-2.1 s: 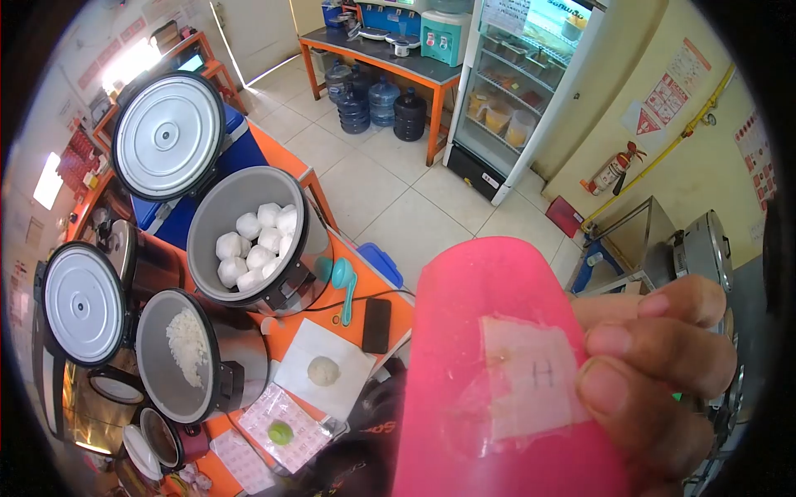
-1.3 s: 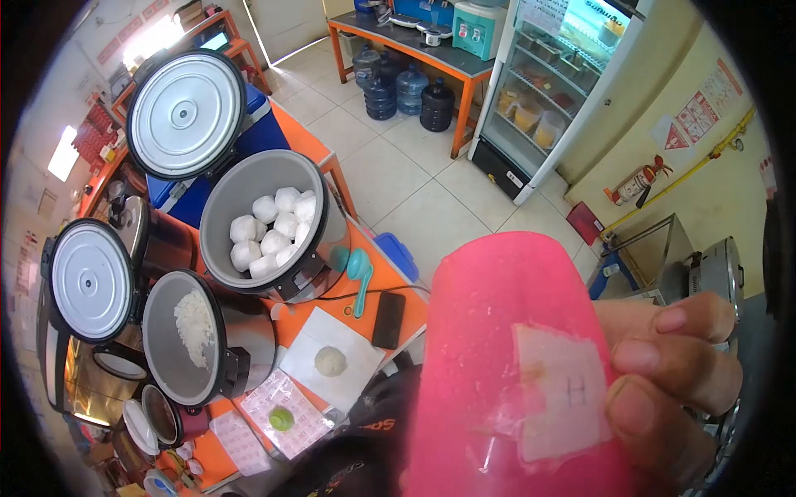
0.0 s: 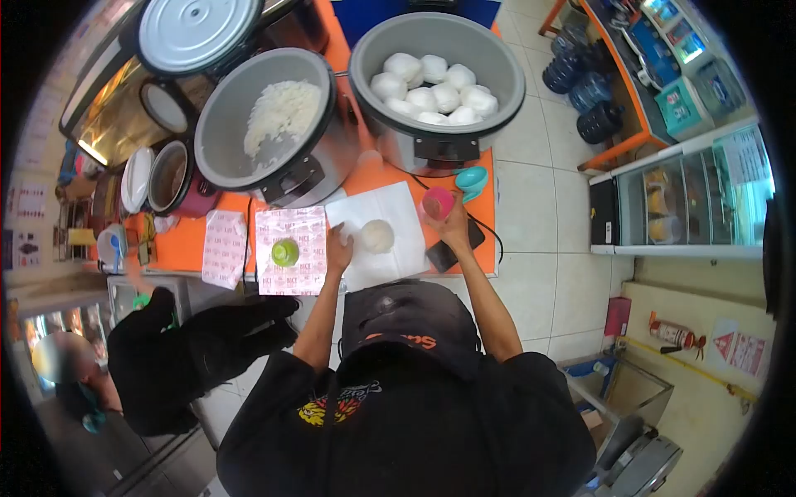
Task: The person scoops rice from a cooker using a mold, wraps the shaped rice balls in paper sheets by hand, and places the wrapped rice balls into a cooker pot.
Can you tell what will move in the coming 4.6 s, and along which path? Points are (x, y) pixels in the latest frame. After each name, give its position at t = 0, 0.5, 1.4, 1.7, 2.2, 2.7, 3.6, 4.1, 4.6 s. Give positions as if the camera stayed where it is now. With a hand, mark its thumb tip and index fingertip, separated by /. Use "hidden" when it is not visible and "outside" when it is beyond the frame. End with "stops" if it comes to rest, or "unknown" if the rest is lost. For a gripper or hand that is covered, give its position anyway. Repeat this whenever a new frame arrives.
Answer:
pink plastic cup: (438, 204) (501, 214) (483, 202) stops
left hand: (351, 237)/(343, 222) (354, 223)/(340, 202) (347, 220)/(343, 205) (348, 222)/(337, 204) (345, 218)/(338, 208) (338, 215)/(337, 207) (328, 210)/(315, 202) (324, 235)/(328, 216) (380, 260)/(378, 232)
right hand: (423, 213)/(449, 191) (485, 219)/(512, 208) (399, 230)/(399, 210) (371, 214)/(364, 192) (352, 207)/(352, 203) (349, 204)/(349, 200) (348, 209)/(347, 205) (388, 216)/(387, 214) (413, 228)/(414, 209)

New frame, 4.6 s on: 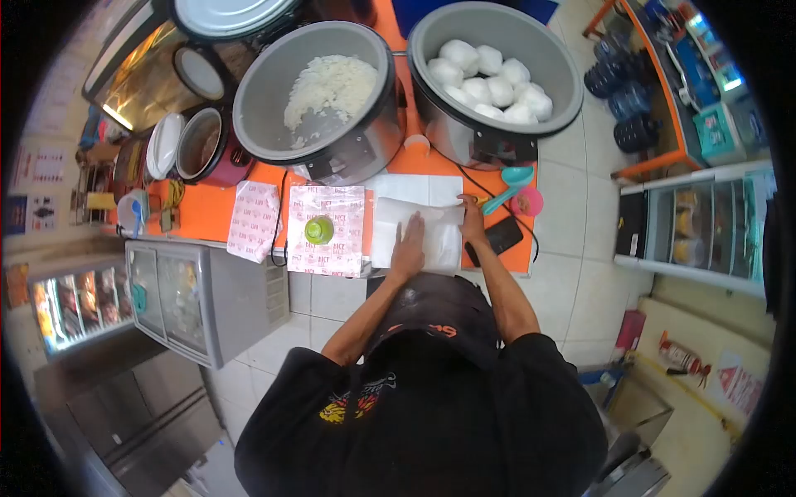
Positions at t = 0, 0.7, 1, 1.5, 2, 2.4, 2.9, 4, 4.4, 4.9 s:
teal rice mold scoop: (515, 180) (515, 180) (515, 180) (515, 180) (515, 180) (515, 180) (515, 180) (515, 180) (517, 178) (471, 198)
white wrapping paper sheet: (420, 236) (421, 233) (416, 227) (415, 228) (417, 231) (418, 234) (400, 226) (526, 79) hidden hidden
white rice ball: (418, 221) (424, 222) (418, 219) (416, 221) (417, 228) (419, 233) (400, 225) (522, 79) hidden hidden
left hand: (418, 248)/(420, 220) (416, 226)/(413, 221) (411, 219)/(411, 208) (397, 216)/(400, 212) (402, 233)/(402, 224) (407, 234)/(407, 224) (399, 218)/(401, 216) (532, 78)/(515, 64) (547, 110)/(551, 93) (379, 244)/(382, 240)
right hand: (454, 219)/(457, 200) (424, 237)/(441, 211) (435, 223)/(434, 203) (437, 220)/(436, 212) (435, 234)/(436, 223) (433, 225)/(430, 221) (408, 245)/(415, 241) (489, 269)/(495, 276) (482, 194)/(488, 205) (447, 242)/(443, 241)

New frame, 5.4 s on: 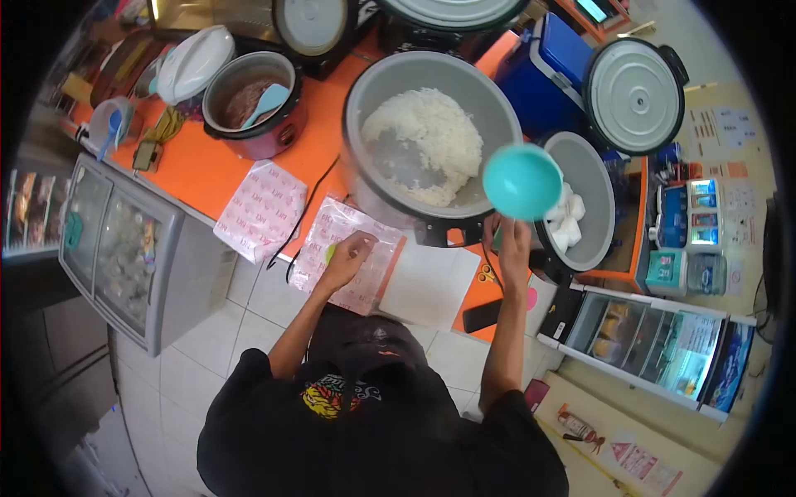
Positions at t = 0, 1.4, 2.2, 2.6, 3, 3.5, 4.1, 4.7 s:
teal rice mold scoop: (521, 185) (423, 110) (446, 119) (459, 103) (405, 147) (421, 137) (392, 149) (448, 110)
left hand: (369, 250)/(373, 244) (367, 236)/(349, 171) (366, 222)/(353, 176) (360, 222)/(351, 174) (363, 219)/(354, 173) (357, 223)/(352, 177) stops
right hand: (499, 218)/(491, 221) (435, 125)/(438, 115) (462, 135)/(463, 124) (469, 115)/(472, 110) (431, 142)/(424, 127) (448, 142)/(439, 122) (429, 142)/(419, 125) (455, 124)/(457, 111)

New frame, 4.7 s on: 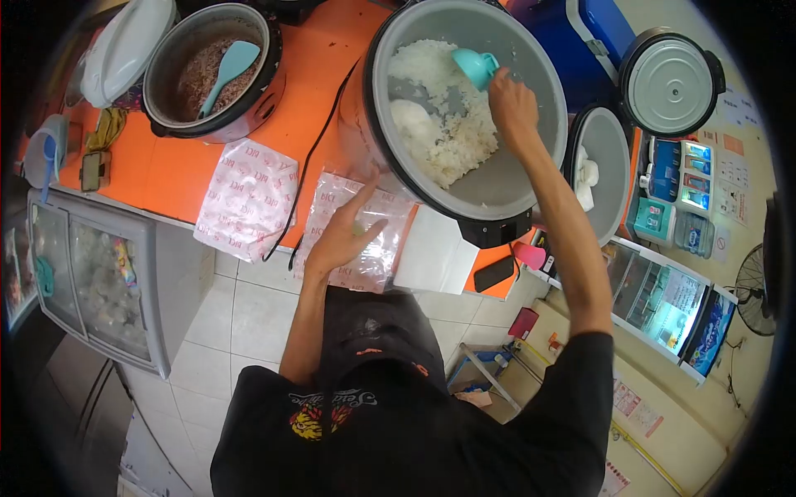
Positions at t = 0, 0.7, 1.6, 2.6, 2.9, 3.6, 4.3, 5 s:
teal rice mold scoop: (475, 68) (434, 81) (455, 75) (418, 118) (474, 79) (481, 93) (419, 145) (425, 131)
left hand: (384, 224)/(376, 174) (378, 203)/(367, 163) (285, 225)/(282, 212) (174, 161)/(153, 165) (177, 159)/(154, 163) (172, 160)/(153, 162) (179, 161)/(158, 160) (172, 165)/(155, 162)
right hand: (493, 94)/(493, 76) (461, 93)/(459, 80) (470, 87)/(462, 67) (470, 118)/(444, 94) (502, 94)/(497, 74) (502, 87)/(493, 66) (447, 146)/(445, 134) (458, 135)/(457, 132)

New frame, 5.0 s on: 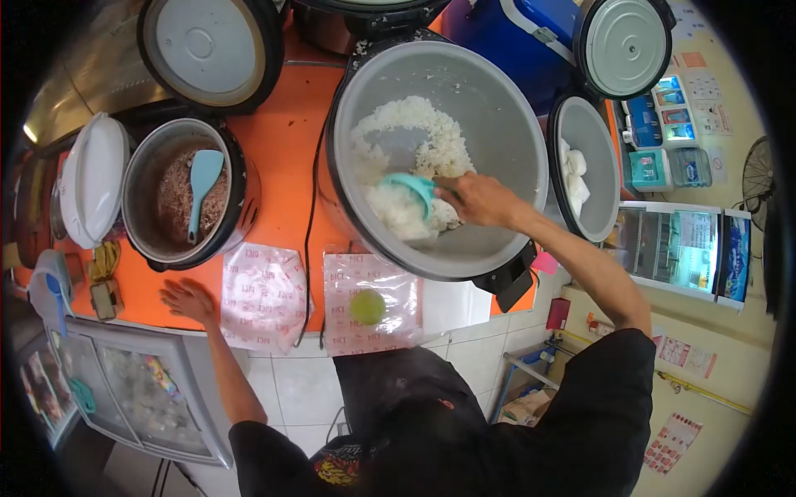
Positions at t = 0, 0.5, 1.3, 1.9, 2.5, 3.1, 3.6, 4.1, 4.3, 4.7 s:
teal rice mold scoop: (408, 199) (394, 201) (395, 214) (390, 179) (554, 270) (465, 291) (463, 287) stops
left hand: (180, 282)/(162, 283) (409, 293)/(369, 260) (421, 307)/(376, 256) (416, 307)/(377, 253) (442, 366)/(440, 349) (431, 338)/(438, 314) (420, 333)/(430, 316) (444, 329)/(447, 311) (437, 338)/(442, 316) (443, 317)/(439, 295)
right hand: (441, 194)/(439, 188) (416, 198)/(418, 189) (426, 234)/(425, 211) (412, 207)/(419, 205) (556, 319)/(539, 321) (472, 314)/(482, 293) (459, 316)/(474, 295) stops

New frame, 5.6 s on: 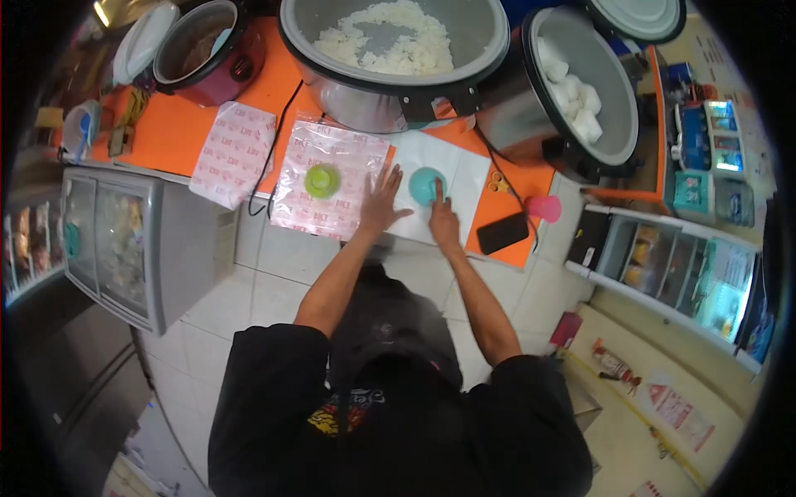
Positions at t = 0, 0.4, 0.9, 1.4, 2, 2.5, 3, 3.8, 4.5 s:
teal rice mold scoop: (427, 186) (430, 186) (435, 186) (504, 204) (509, 192) stops
white wrapping paper sheet: (432, 189) (432, 189) (432, 189) (432, 189) (432, 189) (435, 189) (431, 193) (428, 200) (431, 221)
left hand: (413, 213)/(400, 172) (413, 217)/(398, 173) (413, 217)/(402, 174) (409, 171)/(406, 148) (407, 176)/(420, 168) (419, 168)/(420, 148) (390, 168)/(392, 163) (384, 163)/(389, 149) (436, 227)/(440, 199)
right hand: (433, 204)/(440, 181) (434, 206)/(444, 183) (438, 202)/(453, 182) (505, 208)/(510, 203) (489, 214)/(501, 206) (451, 164)/(455, 149) (459, 166)/(457, 154) (454, 185)/(452, 180) (469, 211)/(468, 201)

